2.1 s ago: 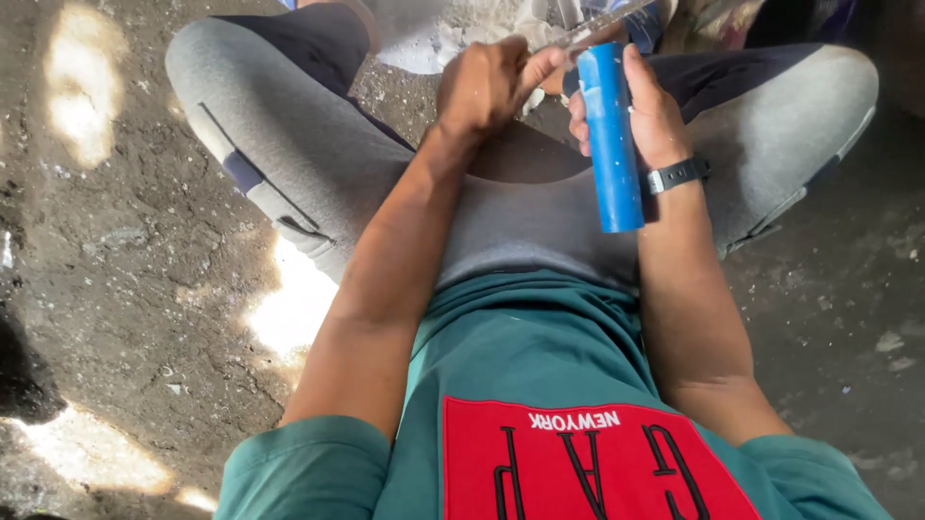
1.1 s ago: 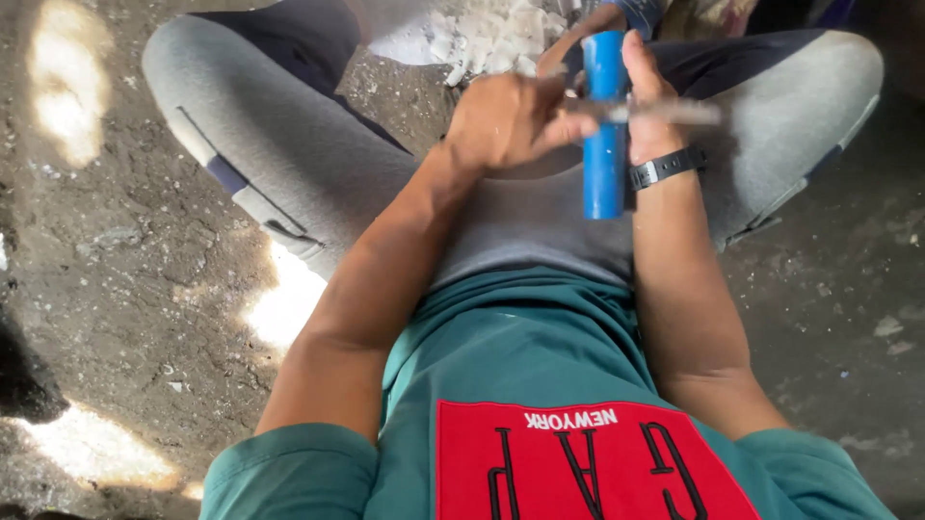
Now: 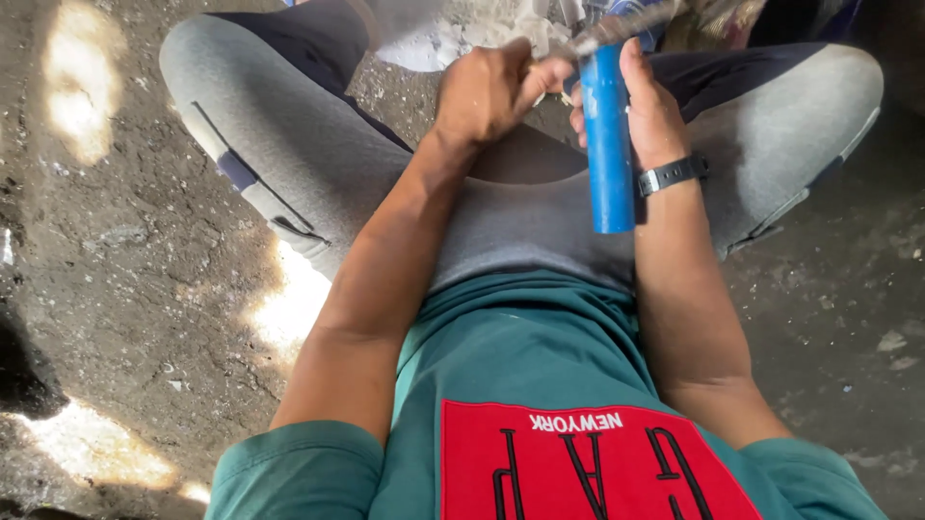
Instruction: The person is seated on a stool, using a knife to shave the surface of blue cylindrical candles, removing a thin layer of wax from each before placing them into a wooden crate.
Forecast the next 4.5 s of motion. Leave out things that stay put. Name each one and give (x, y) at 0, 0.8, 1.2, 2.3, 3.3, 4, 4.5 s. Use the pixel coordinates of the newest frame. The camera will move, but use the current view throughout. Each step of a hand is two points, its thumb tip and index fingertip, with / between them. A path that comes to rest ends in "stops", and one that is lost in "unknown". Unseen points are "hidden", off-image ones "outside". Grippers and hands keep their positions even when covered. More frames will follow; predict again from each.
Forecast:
knife with yellow handle: (593, 39) (618, 89) (616, 125) (598, 52) (600, 56) (614, 97) (591, 53)
left hand: (564, 75)/(521, 80) (584, 117)/(545, 105) (589, 139)/(551, 119) (570, 93)/(524, 89) (564, 89)/(522, 89) (588, 130)/(581, 30) (561, 91)/(510, 81)
right hand: (634, 39)/(577, 94) (635, 45)/(597, 70) (643, 44)/(580, 66) (634, 48)/(588, 81) (642, 41)/(588, 72) (643, 35)/(591, 48) (638, 46)/(591, 76)

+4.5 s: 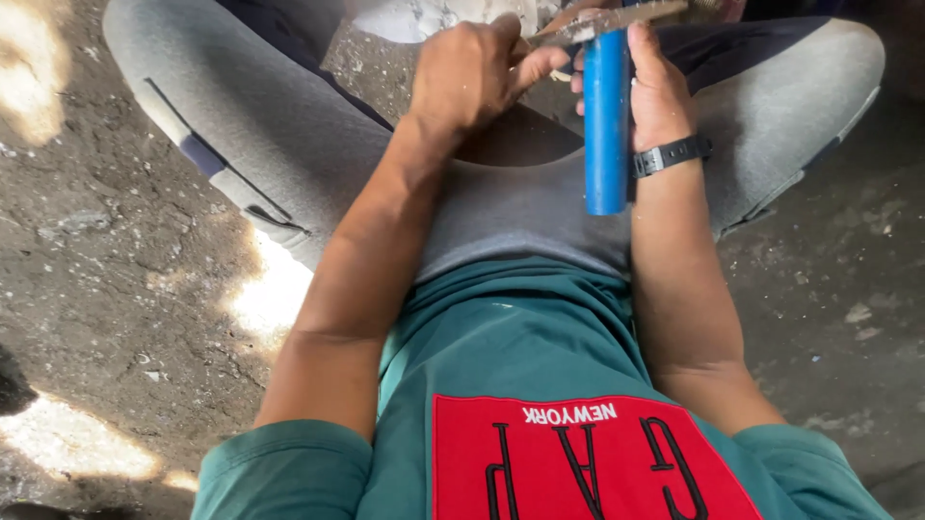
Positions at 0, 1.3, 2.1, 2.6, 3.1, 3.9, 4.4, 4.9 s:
knife with yellow handle: (590, 27) (612, 41) (615, 93) (621, 83) (632, 78) outside outside outside
blue cylindrical tube: (606, 121) (607, 119) (605, 117) (613, 120) (627, 127) hidden hidden hidden
left hand: (559, 69)/(503, 56) (570, 82)/(535, 60) (590, 122)/(532, 98) (591, 114)/(537, 92) (595, 109)/(550, 85) outside/(486, 20) outside/(526, 19) outside/(516, 2)
right hand: (640, 20)/(587, 52) (643, 7)/(578, 68) (650, 7)/(577, 10) (648, 11)/(571, 15) (643, 12)/(566, 28) unknown

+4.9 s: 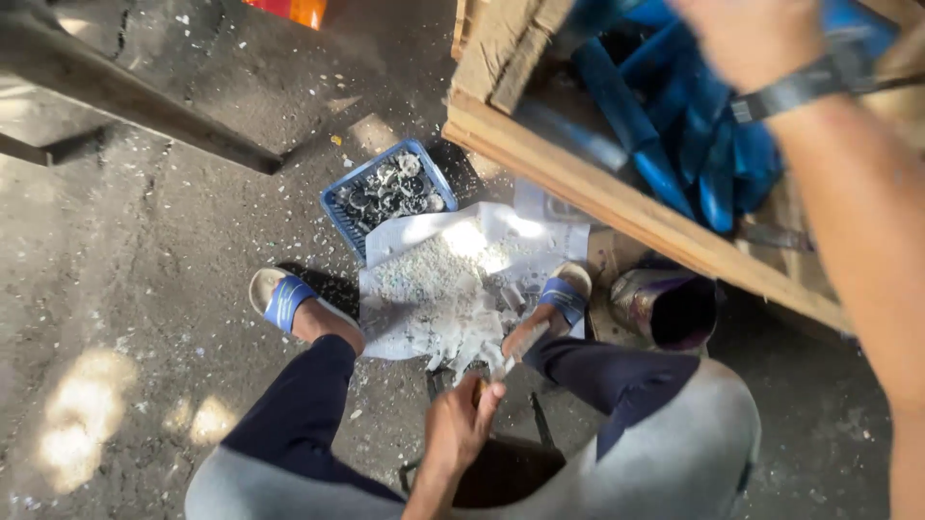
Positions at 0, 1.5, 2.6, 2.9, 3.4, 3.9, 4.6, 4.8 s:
knife with yellow handle: (506, 364) (575, 511) outside (571, 484) (549, 438) (568, 487) (566, 481) (558, 455)
blue tube with whitish waxy end: hidden (568, 470) (568, 484) (576, 505) (571, 512) (573, 507) (575, 500) (572, 510)
left hand: (499, 390)/(483, 408) (563, 513)/(532, 491) outside/(543, 483) (547, 514)/(507, 476) (532, 488)/(494, 463) outside/(502, 481) outside/(499, 483) (541, 501)/(499, 466)

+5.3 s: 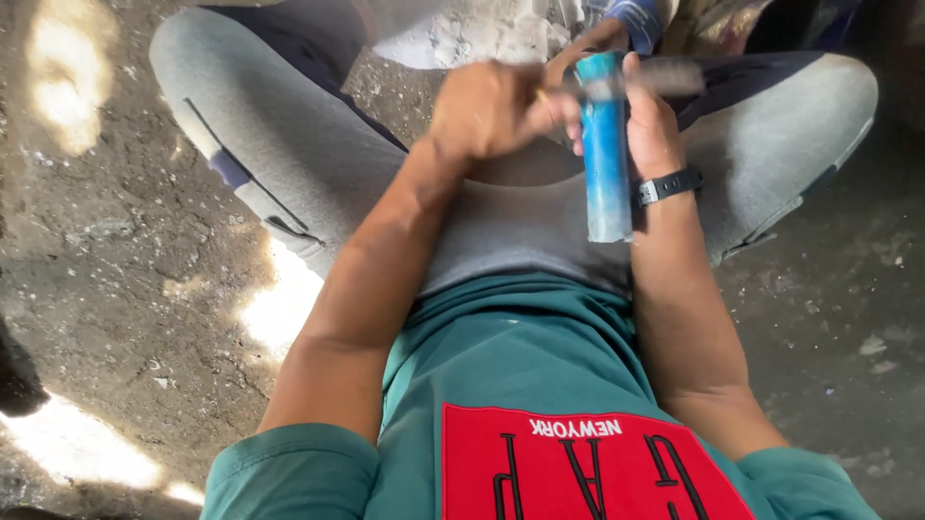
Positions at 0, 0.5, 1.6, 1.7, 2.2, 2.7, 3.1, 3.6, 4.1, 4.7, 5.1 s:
knife with yellow handle: (610, 88) (612, 105) (616, 77) (565, 56) (617, 109) (622, 146) (614, 141) (611, 71) (618, 108) (625, 151) (616, 146)
left hand: (569, 116)/(531, 100) (584, 133)/(534, 114) (575, 114)/(526, 111) (563, 78)/(506, 81) (585, 128)/(543, 106) (593, 158)/(551, 130) (588, 156)/(557, 105) (577, 109)/(524, 112) (564, 72)/(537, 79) (594, 164)/(560, 130) (585, 159)/(542, 135)
right hand: (632, 54)/(575, 80) (640, 47)/(577, 60) (643, 48)/(577, 71) (640, 48)/(577, 72) (634, 47)/(583, 83) (636, 43)/(575, 51) (625, 47)/(576, 81) (634, 50)/(579, 91) (631, 47)/(575, 100) (642, 47)/(590, 84) (640, 53)/(589, 75)

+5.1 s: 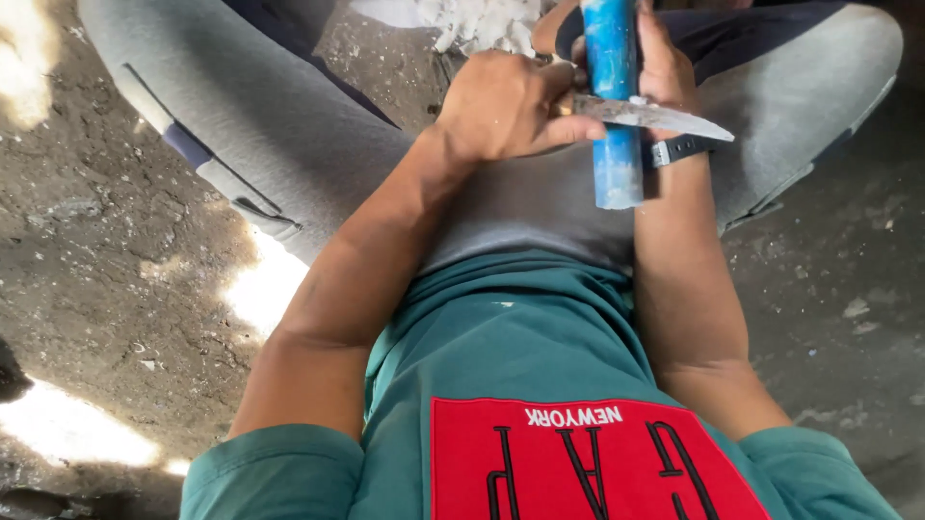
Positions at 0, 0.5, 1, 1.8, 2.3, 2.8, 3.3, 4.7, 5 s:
knife with yellow handle: (626, 113) (633, 110) (628, 55) (632, 113) (625, 44) (630, 55) (634, 66) hidden hidden
blue tube with whitish waxy end: (614, 98) (616, 102) (610, 109) (614, 102) (620, 108) (617, 103) (621, 104) (631, 100) (680, 33)
left hand: (592, 128)/(544, 101) (600, 122)/(561, 87) (589, 90)/(554, 62) (599, 127)/(556, 91) (588, 86)/(549, 74) unknown
right hand: (654, 5)/(596, 32) outside/(587, 43) (596, 42)/(592, 20) outside/(592, 46) (662, 1)/(592, 31) outside/(589, 43) (647, 7)/(594, 40) outside/(607, 28) outside

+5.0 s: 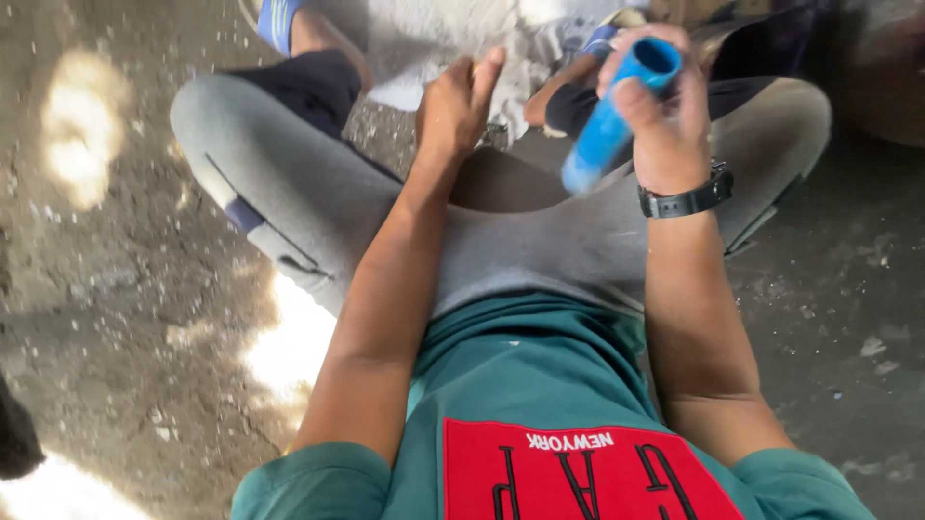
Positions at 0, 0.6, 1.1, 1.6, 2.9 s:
knife with yellow handle: hidden outside outside (534, 80) (481, 41)
blue tube with whitish waxy end: (619, 116) (498, 57) (505, 86) (593, 154) (584, 80)
left hand: (498, 57)/(474, 97) (476, 23)/(525, 53) (495, 53)/(494, 84) (537, 104)/(508, 109) (473, 90)/(461, 73)
right hand: (626, 89)/(618, 54) (483, 142)/(448, 124) (516, 131)/(520, 74) (627, 77)/(584, 86) (607, 10)/(578, 22)

